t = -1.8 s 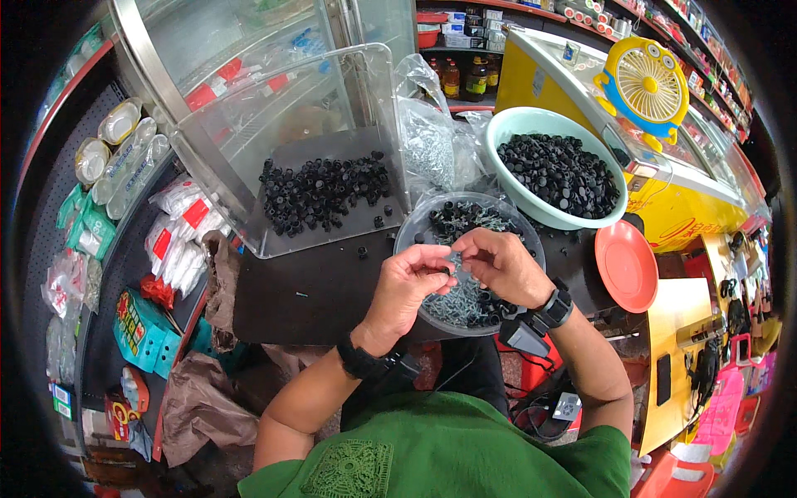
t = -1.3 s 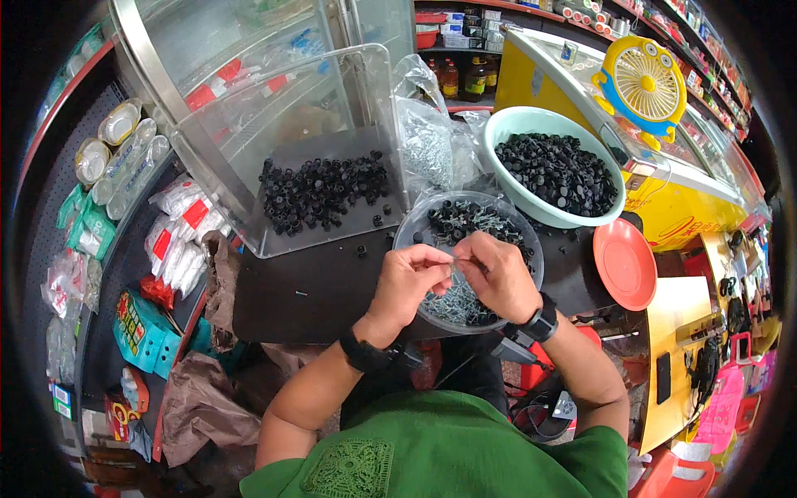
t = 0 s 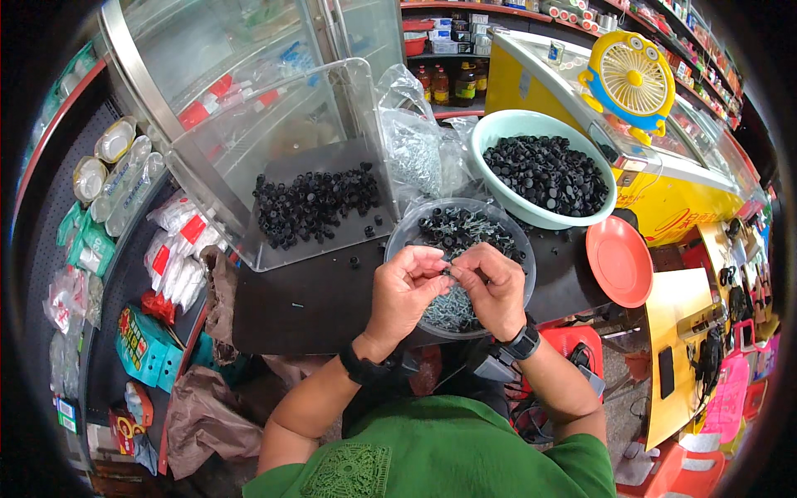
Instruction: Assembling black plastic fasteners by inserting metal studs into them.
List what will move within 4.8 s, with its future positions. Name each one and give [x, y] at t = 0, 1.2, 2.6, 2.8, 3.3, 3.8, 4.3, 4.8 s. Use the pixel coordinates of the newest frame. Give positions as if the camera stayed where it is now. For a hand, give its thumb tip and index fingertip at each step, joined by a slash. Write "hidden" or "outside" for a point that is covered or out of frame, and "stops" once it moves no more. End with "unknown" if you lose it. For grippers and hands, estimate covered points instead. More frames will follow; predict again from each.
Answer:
small black plastic disc: [446, 270] [446, 266] hidden hidden [468, 292] [491, 297] [474, 307] [521, 269]
thin metal stud: [451, 266] [454, 264] [459, 281] [456, 286] [460, 292] [465, 301] [464, 310] hidden
left hand: [449, 280]/[441, 255] [443, 273]/[439, 249] [450, 284]/[452, 284] [450, 289]/[452, 284] [455, 297]/[454, 289] [462, 306]/[461, 296] [479, 319]/[455, 316] [415, 286]/[419, 314]
right hand: [457, 270]/[460, 267] [461, 272]/[461, 261] [473, 277]/[466, 270] [481, 281]/[474, 273] [469, 307]/[471, 287] [497, 300]/[484, 286] [478, 313]/[475, 297] [521, 278]/[523, 271]

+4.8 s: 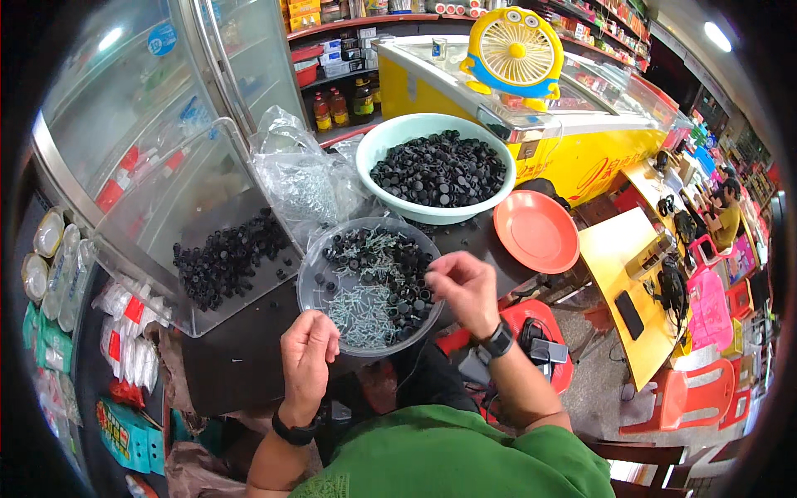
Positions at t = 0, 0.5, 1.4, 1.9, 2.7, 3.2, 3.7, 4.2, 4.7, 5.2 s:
thin metal stud: hidden hidden hidden hidden hidden [299, 346] [350, 335] hidden hidden hidden
small black plastic disc: hidden hidden hidden hidden hidden [321, 299] [358, 331] [358, 336] [348, 339] [401, 300]
left hand: [324, 317]/[336, 341] [342, 336]/[351, 327] [269, 351]/[274, 349] [272, 354]/[276, 352] [283, 353]/[286, 351] [295, 351]/[295, 345] [344, 338]/[341, 335] [347, 338]/[344, 337] [346, 342]/[343, 336] [284, 321]/[269, 309]
right hand: [432, 280]/[433, 273] [463, 253]/[462, 245] [287, 264]/[282, 261] outside [292, 258]/[291, 258] [330, 300]/[316, 290] [368, 335]/[358, 324] [368, 342]/[356, 329] [361, 344]/[350, 332] [409, 300]/[403, 293]

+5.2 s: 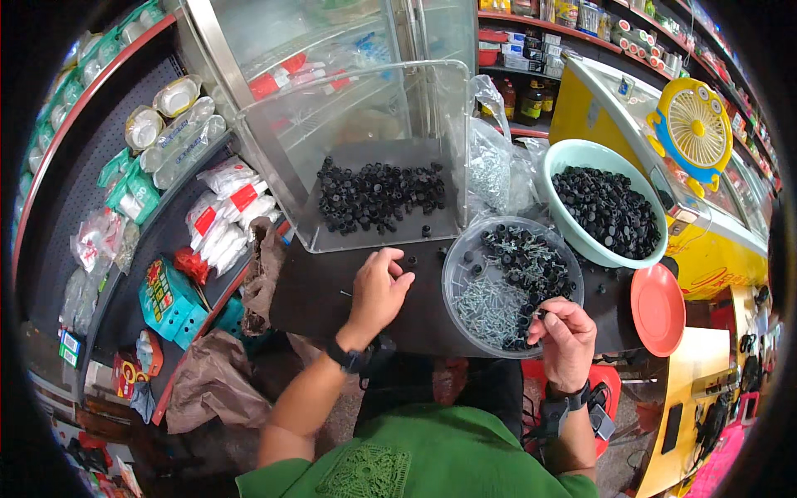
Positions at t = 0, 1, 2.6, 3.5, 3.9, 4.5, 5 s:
thin metal stud: hidden [533, 323] [515, 332] hidden hidden hidden hidden
small black plastic disc: [542, 314] [540, 321] [520, 335] [527, 337] stops
black plastic fastener cap: [411, 260] [503, 313] [509, 325] [524, 331] stops
left hand: [413, 279]/[404, 260] [500, 323]/[501, 292] [496, 331]/[509, 311] [508, 340]/[521, 318] stops
right hand: [548, 317]/[547, 308] [546, 328]/[543, 312] [523, 343]/[529, 328] [526, 345]/[531, 332] stops

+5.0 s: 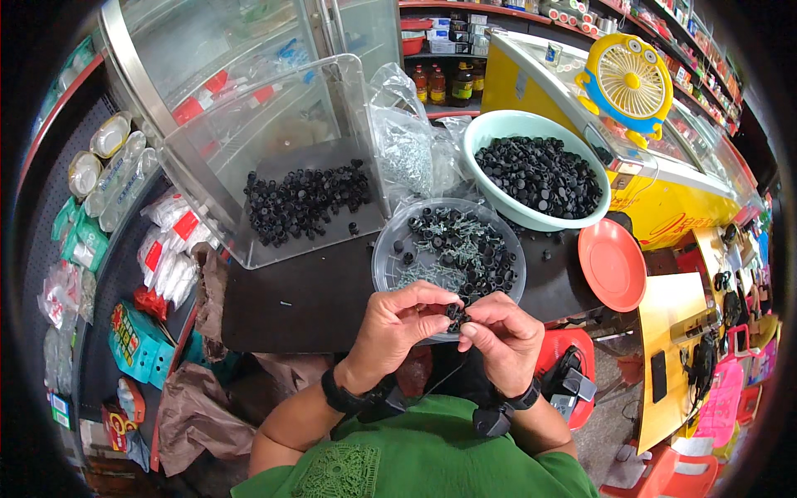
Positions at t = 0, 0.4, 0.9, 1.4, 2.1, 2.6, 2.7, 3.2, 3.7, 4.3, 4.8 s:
left hand: [447, 324]/[454, 302] [445, 324]/[454, 301] [445, 323]/[454, 301] [446, 326]/[455, 302] [446, 323]/[455, 300] [447, 322]/[460, 306] [448, 322]/[461, 306] [442, 317]/[450, 298] [438, 302]/[445, 286] [328, 284]/[334, 279] [366, 256]/[364, 243]
right hand: [466, 327]/[468, 316] [466, 326]/[468, 314] [464, 325]/[467, 315] [463, 327]/[467, 314] [470, 324]/[470, 313] [465, 327]/[467, 325] [464, 326]/[467, 322] [453, 317]/[463, 310] [462, 299]/[463, 278] [469, 249]/[466, 246] [446, 264]/[444, 260]

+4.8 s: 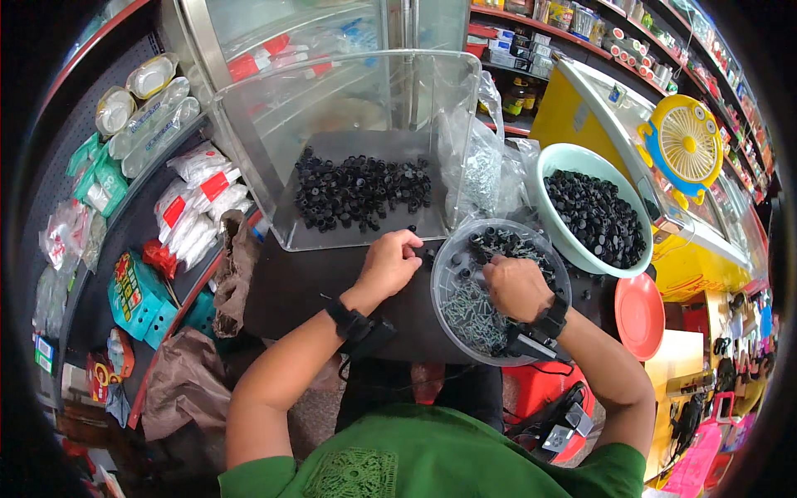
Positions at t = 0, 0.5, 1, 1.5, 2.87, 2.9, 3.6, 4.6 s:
black plastic fastener cap: [418, 251] [439, 272] [468, 301] [427, 261] [384, 253] stops
thin metal stud: hidden [487, 271] [491, 298] [521, 311] [534, 319] [536, 319] [492, 321] [490, 335]
left hand: [417, 260]/[417, 246] [417, 249]/[414, 247] [459, 301]/[467, 291] [433, 268]/[430, 257] [338, 208]/[343, 202] [338, 211]/[342, 204] [456, 322]/[466, 302] [482, 344]/[500, 331]
right hand: [497, 285]/[495, 281] [499, 285]/[494, 273] [504, 300]/[501, 297] [525, 315]/[527, 318] [536, 323]/[540, 327] [537, 324]/[540, 327] [492, 329]/[494, 325] [492, 343]/[501, 339]

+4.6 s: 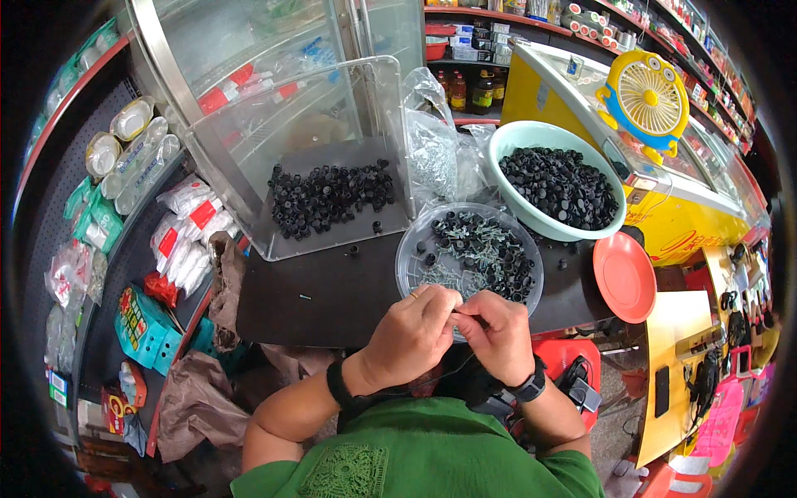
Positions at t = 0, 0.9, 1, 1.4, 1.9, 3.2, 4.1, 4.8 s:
black plastic fastener cap: [354, 250] [354, 250] [354, 250] [354, 250] [432, 281] [468, 300] [463, 318] [478, 325]
thin metal stud: [455, 311] hidden hidden hidden [471, 295] [494, 317] [472, 324] hidden
small black plastic disc: hidden [471, 303] [468, 299] [474, 297] [481, 294] [503, 315] [477, 328] [483, 329]
left hand: [447, 320]/[457, 303] [463, 306]/[462, 300] [458, 304]/[455, 292] [360, 252]/[349, 243] [433, 288]/[431, 273] [463, 316]/[468, 291] [456, 328]/[465, 308] [466, 333]/[474, 312]
right hand: [458, 319]/[466, 314] [477, 307]/[475, 296] [478, 303]/[475, 293] [504, 285]/[503, 281] [490, 296]/[488, 288] [516, 322]/[505, 308] [480, 335]/[484, 322] [487, 339]/[489, 327]

